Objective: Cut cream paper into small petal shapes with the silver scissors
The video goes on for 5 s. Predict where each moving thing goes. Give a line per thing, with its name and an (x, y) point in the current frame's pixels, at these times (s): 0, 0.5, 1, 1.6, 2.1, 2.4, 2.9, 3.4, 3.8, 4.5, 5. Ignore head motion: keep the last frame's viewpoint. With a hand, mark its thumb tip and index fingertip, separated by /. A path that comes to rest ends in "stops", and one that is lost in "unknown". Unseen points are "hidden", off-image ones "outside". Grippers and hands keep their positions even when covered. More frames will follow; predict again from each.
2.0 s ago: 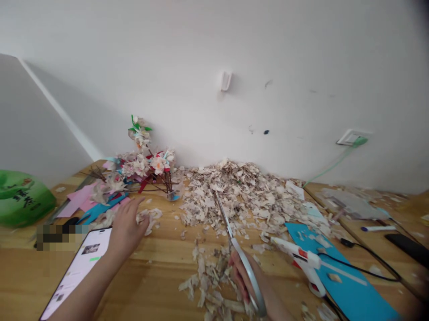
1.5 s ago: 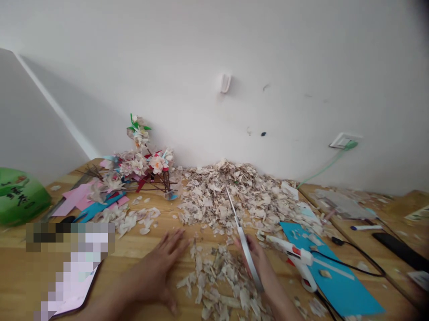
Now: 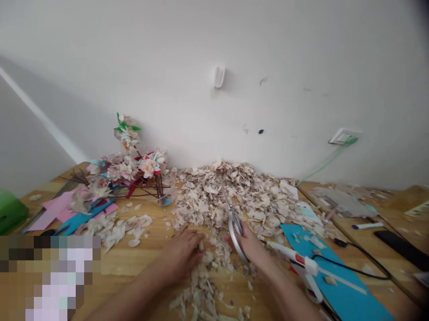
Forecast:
silver scissors: (234, 224) (240, 227) (240, 230) (235, 229) (235, 228) (237, 228) (234, 230) (220, 232) (223, 241) (238, 234) (233, 235)
left hand: (200, 255)/(208, 239) (174, 274)/(191, 242) (186, 258)/(190, 237) (194, 252)/(200, 233) (190, 244)/(196, 234) (187, 230)/(191, 218) (184, 246)/(194, 227) (207, 254)/(198, 236) (197, 277)/(207, 251) (180, 225)/(185, 216) (191, 227)/(187, 217)
right hand: (231, 230)/(232, 228) (236, 241)/(235, 232) (237, 241)/(235, 234) (232, 241)/(232, 235) (232, 240)/(232, 234) (236, 243)/(234, 235) (232, 246)/(230, 239) (209, 250)/(217, 239) (216, 263)/(223, 251) (235, 252)/(237, 249) (225, 249)/(229, 244)

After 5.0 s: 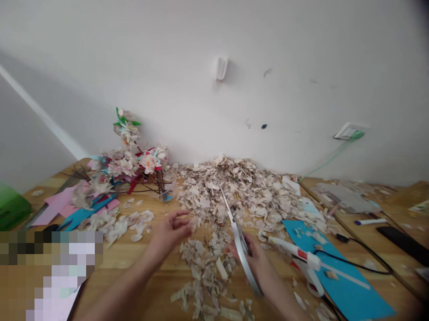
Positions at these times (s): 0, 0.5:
left hand: (193, 223)/(189, 212) (211, 260)/(200, 236)
right hand: (227, 245)/(231, 239) (213, 250)/(221, 243)

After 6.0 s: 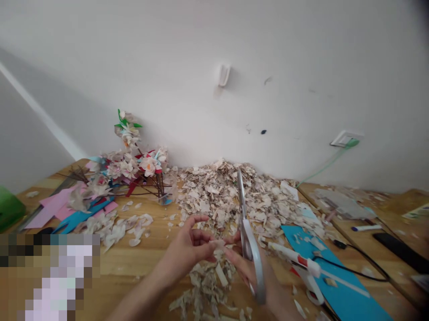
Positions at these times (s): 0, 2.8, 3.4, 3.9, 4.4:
silver scissors: (245, 226) hidden hidden (240, 246) (237, 227)
small cream paper piece: (219, 248) (198, 218) (198, 218) (200, 220) (216, 249)
left hand: (223, 241)/(209, 219) (199, 214)/(185, 204) (197, 214)/(185, 203) (201, 218)/(188, 205) (214, 251)/(211, 223)

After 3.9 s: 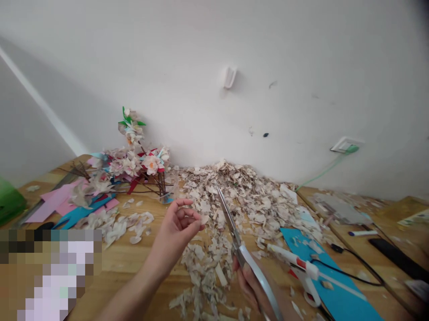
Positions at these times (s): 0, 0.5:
silver scissors: (241, 247) (238, 228)
small cream paper piece: (203, 219) (218, 249)
left hand: (205, 217)/(191, 204) (216, 250)/(214, 223)
right hand: (238, 254)/(233, 273) (219, 245)/(228, 240)

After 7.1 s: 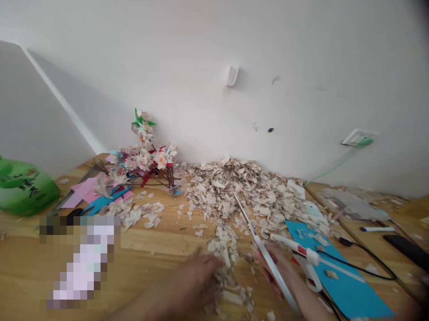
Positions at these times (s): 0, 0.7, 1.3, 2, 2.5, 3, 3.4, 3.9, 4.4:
silver scissors: (258, 242) (263, 239) (260, 236) (248, 240) (242, 229) (229, 227) (228, 226) (228, 226) (227, 229)
crumpled cream paper piece: hidden hidden hidden hidden (221, 242) (214, 253) stops
left hand: (210, 291)/(226, 267) (230, 238)/(233, 224) (219, 239)/(230, 224) (213, 258)/(231, 241) (220, 240)/(216, 224) (214, 250)/(211, 234) (211, 247)/(209, 233) (210, 247)/(207, 236) (210, 247)/(203, 235)
right hand: (256, 243)/(255, 257) (253, 249)/(262, 256) (248, 245)/(257, 250) (246, 254)/(248, 245) (229, 244)/(235, 236) (214, 247)/(221, 239) (217, 244)/(218, 238) (218, 246)/(218, 239) (216, 255)/(222, 240)

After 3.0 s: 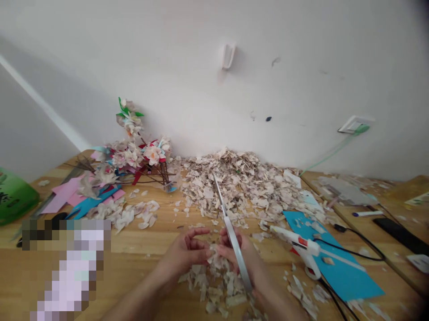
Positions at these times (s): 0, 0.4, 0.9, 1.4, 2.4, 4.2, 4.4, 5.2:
crumpled cream paper piece: (214, 253) (212, 254) (212, 255) (212, 256) (208, 247) (208, 243) (208, 245) (209, 247)
left hand: (214, 251)/(210, 232) (211, 248)/(208, 232) (209, 248)/(206, 235) (209, 248)/(202, 234) (213, 250)/(202, 225) (212, 247)/(208, 234) (211, 246)/(202, 235) (211, 245)/(199, 239)
right hand: (214, 246)/(221, 237) (217, 244)/(217, 236) (218, 246)/(217, 238) (217, 256)/(222, 239) (216, 250)/(221, 237) (211, 259)/(221, 240) (214, 252)/(220, 239) (213, 249)/(220, 239)

